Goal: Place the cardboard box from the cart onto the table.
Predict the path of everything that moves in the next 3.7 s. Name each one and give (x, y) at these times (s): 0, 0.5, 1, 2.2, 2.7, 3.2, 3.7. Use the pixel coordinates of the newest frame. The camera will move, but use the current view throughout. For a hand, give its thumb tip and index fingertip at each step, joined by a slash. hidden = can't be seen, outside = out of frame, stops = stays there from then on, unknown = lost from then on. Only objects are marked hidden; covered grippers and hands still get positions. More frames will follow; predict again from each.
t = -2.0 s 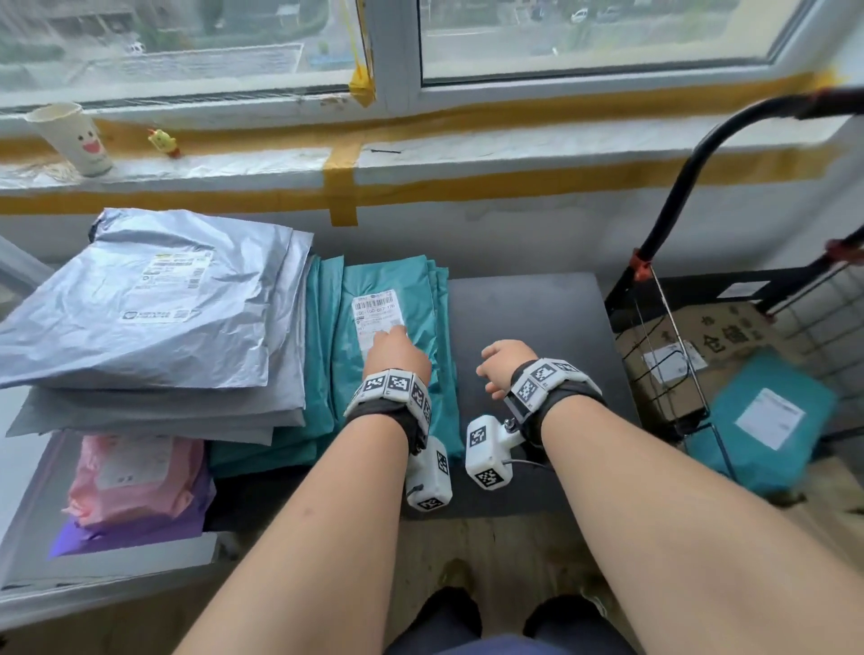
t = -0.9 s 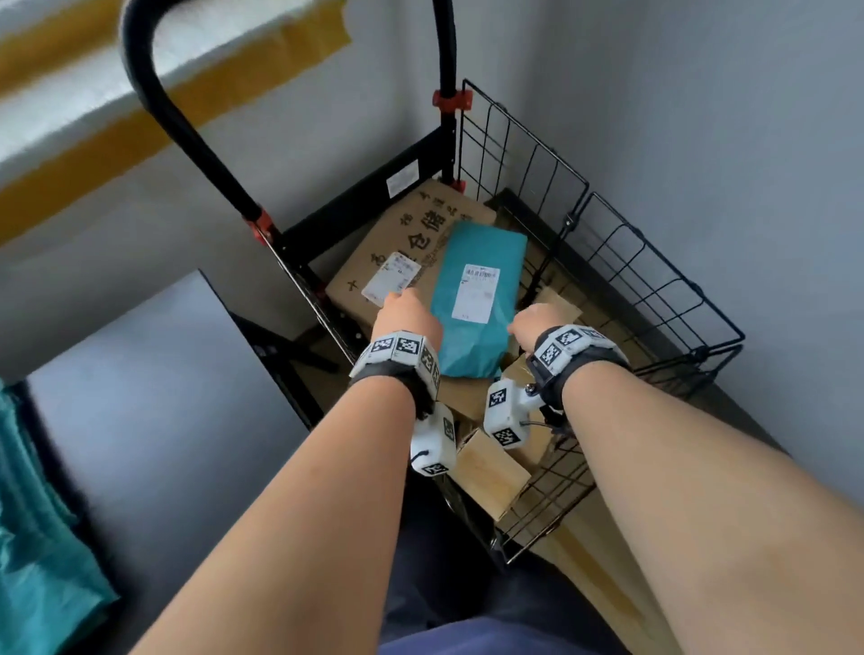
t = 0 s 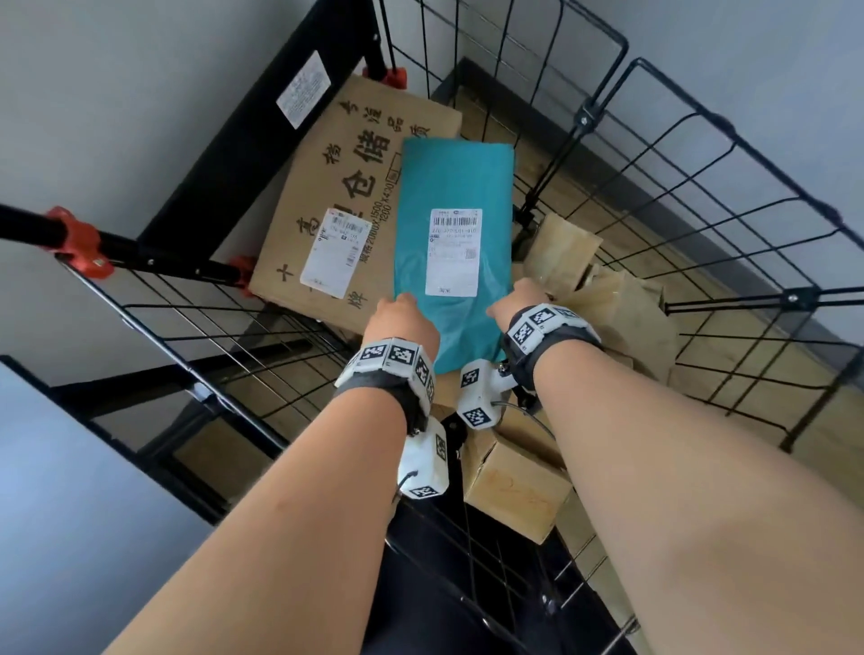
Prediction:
teal mailer bag: (454, 253) (447, 273) (474, 334) outside outside outside outside
left hand: (411, 322)/(408, 300) (399, 323)/(393, 304) (380, 353)/(377, 364) outside outside outside outside
right hand: (494, 311)/(507, 302) (512, 295)/(513, 301) (550, 313)/(562, 287) outside outside outside outside/(203, 599)

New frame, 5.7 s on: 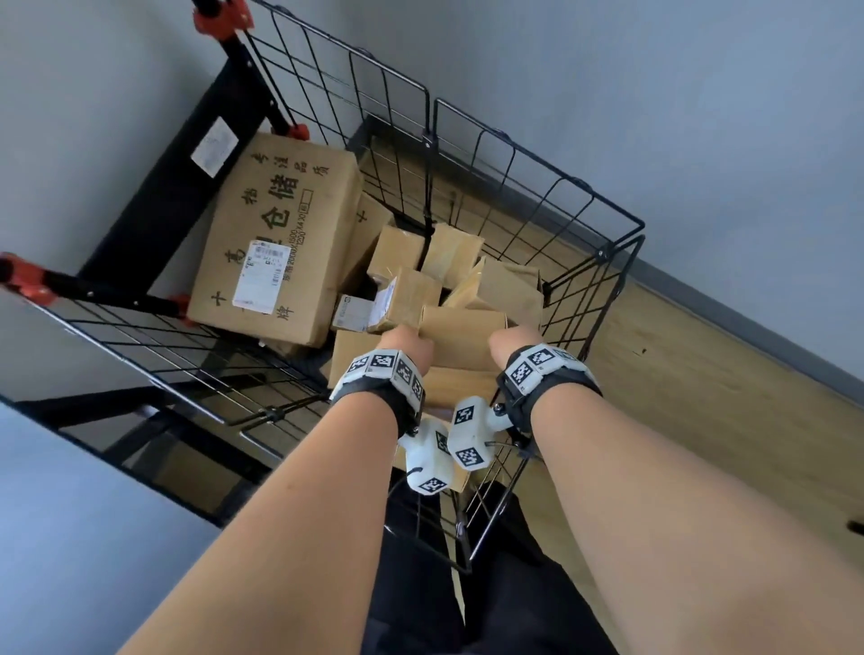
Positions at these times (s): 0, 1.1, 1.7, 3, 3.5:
small cardboard box with label: (462, 344) (31, 540) outside outside outside
left hand: (423, 344)/(415, 342) outside outside outside outside
right hand: (501, 339)/(504, 342) (62, 554)/(111, 513) outside outside (171, 544)/(196, 512)

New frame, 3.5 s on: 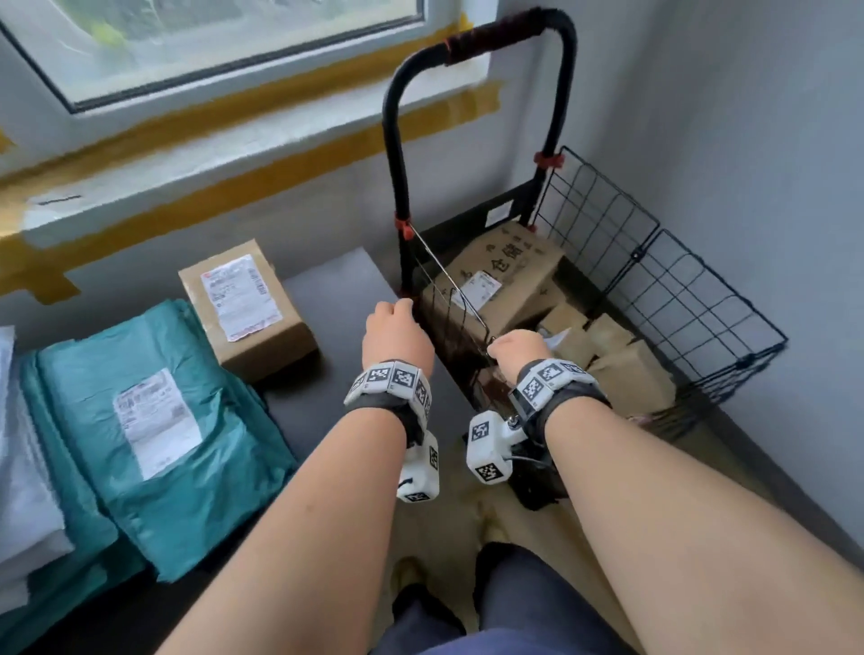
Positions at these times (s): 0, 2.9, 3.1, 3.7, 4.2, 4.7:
larger taped cardboard box: (632, 378) (628, 309) (623, 285) (594, 307) (545, 297) (560, 309)
left hand: (403, 321)/(403, 298) (644, 312)/(625, 322) (644, 313)/(620, 304) (603, 362)/(577, 350) (583, 316)/(513, 354) (535, 307)/(451, 368)
right hand: (492, 346)/(492, 347) (675, 288)/(685, 299) (687, 277)/(675, 286) (650, 318)/(635, 317) (612, 282)/(593, 297) (598, 283)/(586, 297)

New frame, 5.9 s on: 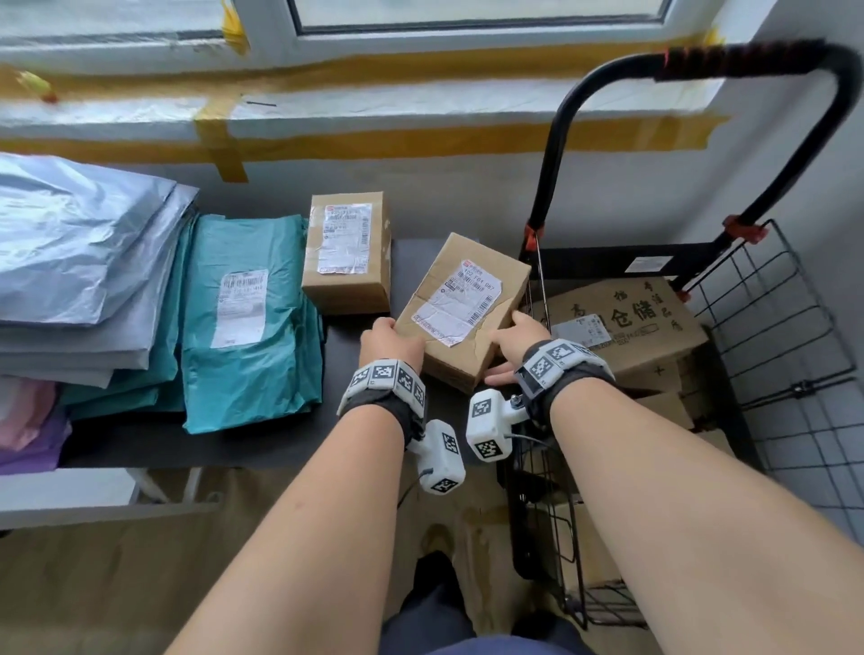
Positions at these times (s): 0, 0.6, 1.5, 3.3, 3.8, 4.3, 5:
larger taped cardboard box: (462, 308) (434, 253) stops
creased cardboard box with yellow-marked label: (583, 551) (583, 551) (583, 551) (596, 531) (599, 532) (627, 500) (729, 382)
left hand: (412, 339)/(392, 319) (371, 285)/(373, 266) (493, 285)/(489, 244) unknown
right hand: (490, 342)/(498, 314) (466, 291)/(473, 250) (595, 324)/(620, 302) (608, 507)/(618, 508) (612, 520)/(614, 519) (633, 452)/(635, 477) (747, 380)/(753, 405)

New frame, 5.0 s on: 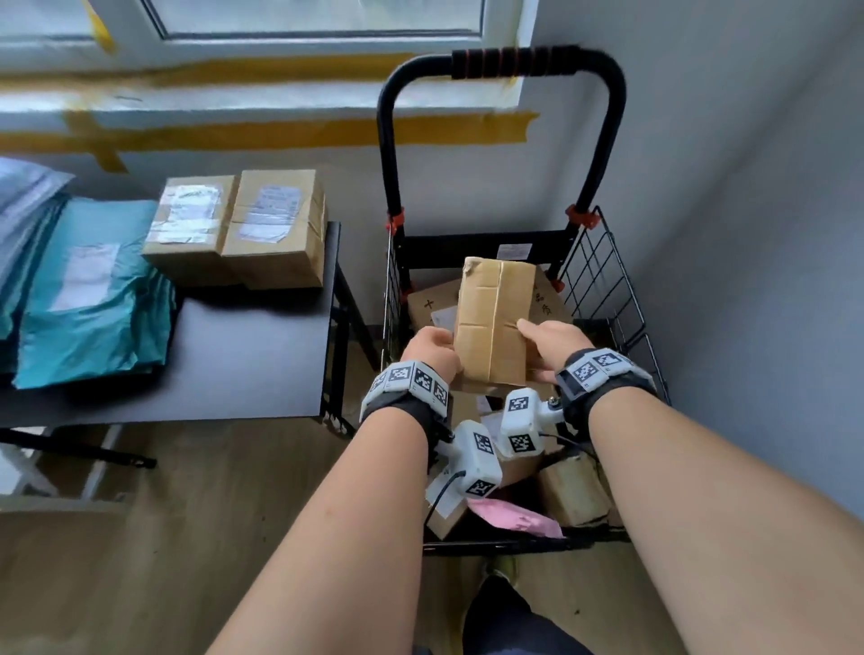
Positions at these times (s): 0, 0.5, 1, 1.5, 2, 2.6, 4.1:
creased cardboard box with yellow-marked label: (493, 324) (346, 321) (271, 336) (208, 345) (177, 318) (196, 323) (196, 323)
left hand: (455, 369)/(453, 341) (299, 386)/(316, 350) (210, 337)/(236, 358) (177, 383)/(174, 379) (97, 350)/(116, 333) (125, 299)/(151, 281) (482, 414)/(474, 424)
right hand: (511, 323)/(520, 346) (321, 319)/(398, 330) (269, 372)/(315, 342) (232, 388)/(238, 368) (182, 349)/(184, 332) (234, 332)/(249, 325) (562, 439)/(560, 437)

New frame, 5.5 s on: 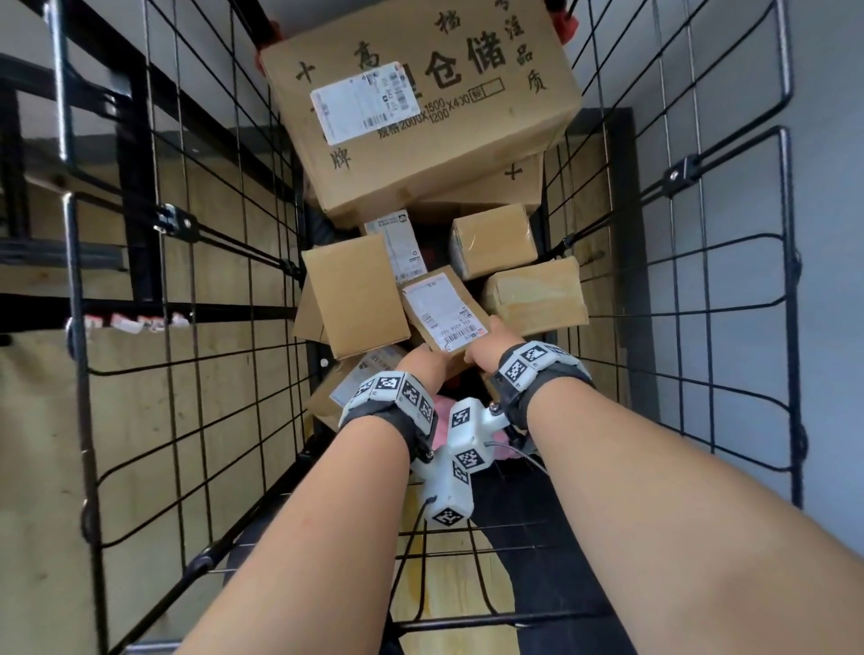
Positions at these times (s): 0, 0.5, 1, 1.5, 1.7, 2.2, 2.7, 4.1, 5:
smallest cardboard box with large label: (445, 315) (433, 313) (437, 331) (457, 283) (428, 250) outside outside outside outside
left hand: (453, 360)/(441, 349) (425, 368)/(425, 367) (406, 349)/(405, 351) (402, 351)/(400, 311) (410, 246)/(347, 210) unknown
right hand: (470, 353)/(478, 334) (468, 331)/(473, 328) (458, 325)/(480, 338) (480, 297)/(493, 311) (486, 284)/(486, 254) (250, 250)/(142, 131) outside outside (150, 363)/(258, 320)

